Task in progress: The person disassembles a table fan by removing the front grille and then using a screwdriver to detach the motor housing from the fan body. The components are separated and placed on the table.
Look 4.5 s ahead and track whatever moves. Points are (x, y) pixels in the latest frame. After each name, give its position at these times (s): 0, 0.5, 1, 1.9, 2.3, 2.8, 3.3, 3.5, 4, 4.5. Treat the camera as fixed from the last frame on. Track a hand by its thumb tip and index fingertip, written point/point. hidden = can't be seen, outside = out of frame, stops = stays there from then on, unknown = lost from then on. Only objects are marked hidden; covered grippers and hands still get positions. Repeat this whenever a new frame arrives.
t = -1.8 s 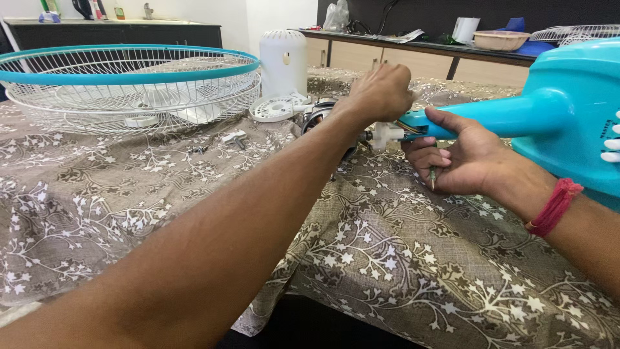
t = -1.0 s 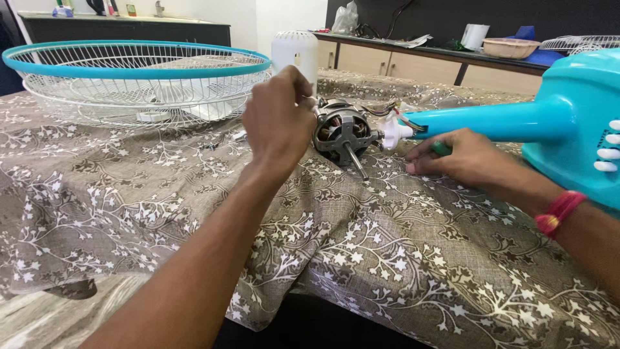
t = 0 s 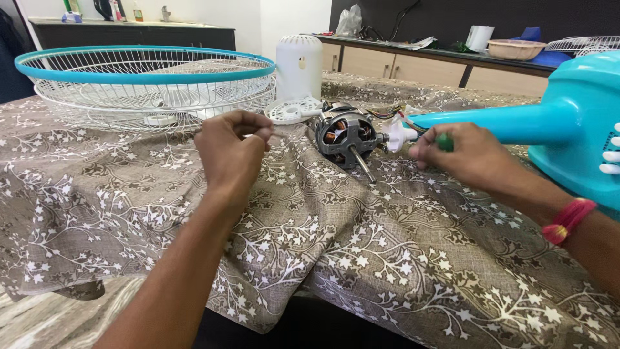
green screwdriver: (445, 142) (444, 110) (424, 96) (422, 106) (426, 105) (424, 109) (429, 108) (433, 105) (431, 108) (429, 111)
metal bolt: (276, 135) (350, 104) (365, 104) (365, 105) (366, 106) (363, 107) (365, 108) stops
small metal nut: hidden (393, 101) (378, 99) (375, 105) (376, 107) (373, 108) hidden hidden hidden hidden
left hand: (263, 133)/(266, 125) (337, 109)/(336, 106) (357, 104)/(359, 101) (356, 106)/(352, 107) stops
right hand: (410, 155)/(418, 159) (393, 112)/(388, 100) (375, 107)/(372, 97) (375, 107)/(385, 125) (381, 112)/(383, 106) (382, 109)/(384, 114) (390, 97)/(384, 125) (398, 91)/(385, 110) (397, 93)/(384, 121) (395, 95)/(380, 126)

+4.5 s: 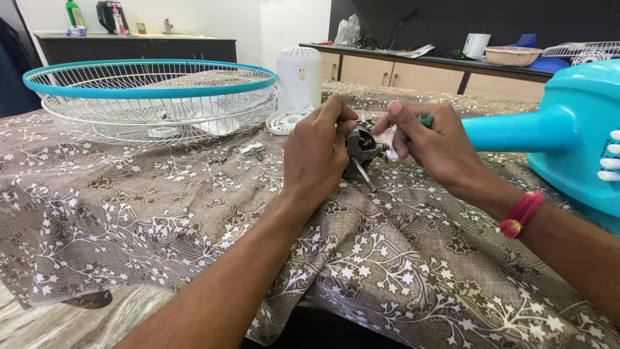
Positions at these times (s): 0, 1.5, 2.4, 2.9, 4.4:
green screwdriver: (425, 120) (412, 135) (408, 137) (402, 140) (453, 108)
metal bolt: (361, 122) (363, 126) (366, 128) (289, 130) (198, 160)
left hand: (352, 119)/(349, 121) (355, 124)/(351, 124) (360, 130)/(353, 130) (282, 131)/(285, 129) (381, 166)/(338, 112)
right hand: (391, 105)/(378, 135) (372, 131)/(378, 157) (373, 131)/(372, 138) (372, 137)/(368, 145) (431, 133)/(434, 107)

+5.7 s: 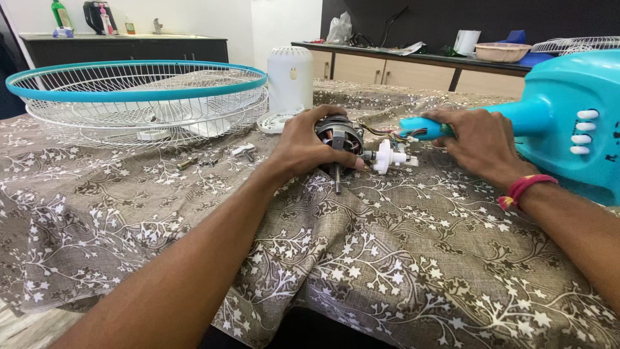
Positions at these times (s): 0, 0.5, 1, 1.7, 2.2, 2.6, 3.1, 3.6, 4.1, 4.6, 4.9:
green screwdriver: (452, 117) (445, 121) (428, 126) (419, 137) (415, 133) (455, 106) (420, 126) (437, 115) (407, 136) (406, 138) (410, 137)
teal fan base with neck: (554, 116) (536, 110) stops
left hand: (355, 168)/(339, 114) (357, 169)/(342, 114) (365, 164)/(331, 115) (364, 153)/(330, 112) (344, 128)/(329, 114) (340, 135)/(343, 115) (347, 137)/(345, 115) (346, 139)/(343, 114) (327, 130)/(333, 111) stops
right hand: (432, 143)/(424, 115) (441, 142)/(422, 111) (394, 133)/(405, 138) (388, 167)/(387, 134) (389, 174)/(381, 130) (427, 97)/(422, 102) (405, 107)/(394, 127) (442, 87)/(430, 115) (410, 132)/(399, 133) (412, 133)/(400, 136) (414, 128)/(401, 133)

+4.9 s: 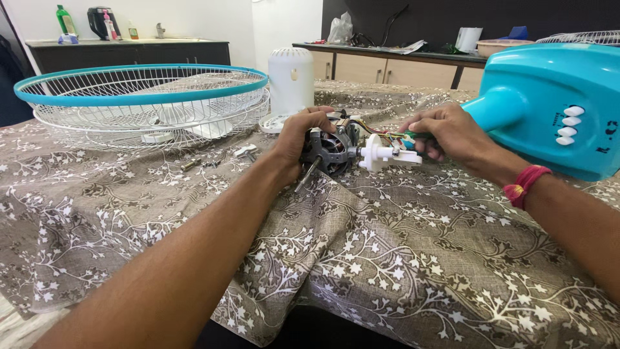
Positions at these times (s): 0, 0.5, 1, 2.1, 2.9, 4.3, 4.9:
green screwdriver: (411, 135) (414, 136) (414, 131) (418, 131) (419, 133) (388, 125) (397, 113)
right hand: (414, 126)/(402, 132) (413, 125)/(401, 133) (408, 133)/(399, 133) (406, 139)/(402, 129) (406, 140)/(401, 133) (377, 141)/(379, 142) (378, 129)/(379, 129)

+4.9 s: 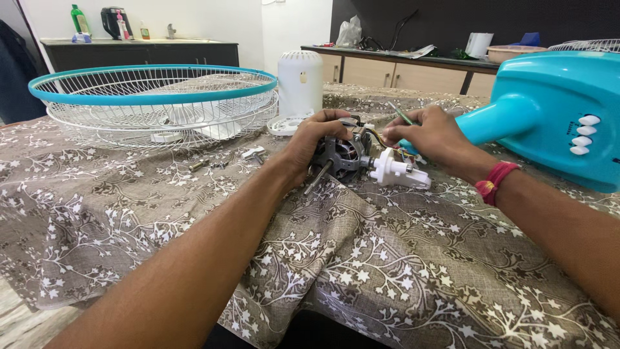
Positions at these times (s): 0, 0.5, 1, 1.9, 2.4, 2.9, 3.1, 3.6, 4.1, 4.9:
green screwdriver: (407, 119) (405, 98) (392, 110) (382, 120) (393, 102) (396, 129) (395, 136) (410, 133) (412, 137) (427, 133)
metal fan motor: (344, 152) (347, 155) (351, 157) (352, 154) (350, 151) (353, 151) (358, 150) (352, 151) stops
left hand: (345, 135)/(348, 118) (347, 129)/(347, 116) (348, 119)/(348, 119) (204, 157)/(198, 158) (240, 140)/(238, 144) (353, 138)/(318, 116) (356, 139)/(343, 120) (373, 147)/(328, 129) (368, 154)/(322, 129) (378, 161)/(316, 125)
right hand: (388, 135)/(388, 135) (383, 108)/(379, 112) (362, 127)/(364, 121) (355, 128)/(361, 123) (376, 108)/(372, 116) (395, 138)/(396, 151) (396, 137)/(392, 149) (400, 125)/(394, 133) (393, 123)/(396, 135) (419, 153)/(415, 125)

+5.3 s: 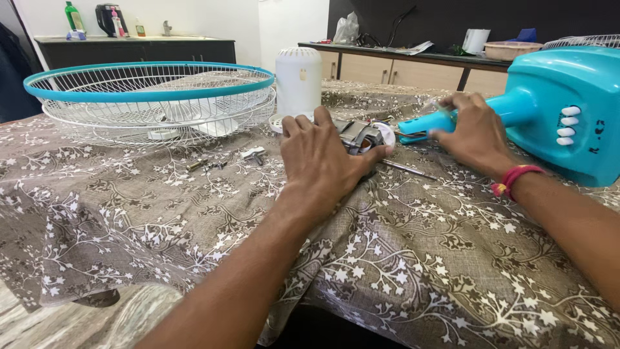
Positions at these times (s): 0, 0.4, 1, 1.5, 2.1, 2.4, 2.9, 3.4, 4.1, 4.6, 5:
green screwdriver: (443, 110) (396, 124) (407, 119) (420, 119) (425, 139) (441, 87) (461, 144) (456, 155) (458, 156) (459, 157) (457, 149)
metal fan motor: (356, 142) (367, 149) (365, 149) (388, 155) (392, 155) (399, 156) stops
teal fan base with neck: (542, 111) (557, 112) stops
left hand: (392, 155)/(322, 130) (390, 143)/(332, 143) (294, 106)/(313, 129) (296, 116)/(309, 140) (353, 133)/(362, 130) (365, 134)/(360, 139) (384, 136)/(371, 133) (386, 141)/(369, 135) (392, 149)/(365, 138) (392, 151)/(367, 140) (389, 151)/(367, 143)
right hand: (429, 134)/(443, 109) (398, 130)/(400, 152) (396, 130)/(393, 136) (409, 130)/(404, 132) (413, 124)/(403, 131) (441, 93)/(438, 93) (442, 140)/(441, 135) (437, 155)/(434, 139) (443, 151)/(440, 144) (443, 144)/(452, 147) (442, 150)/(442, 141)

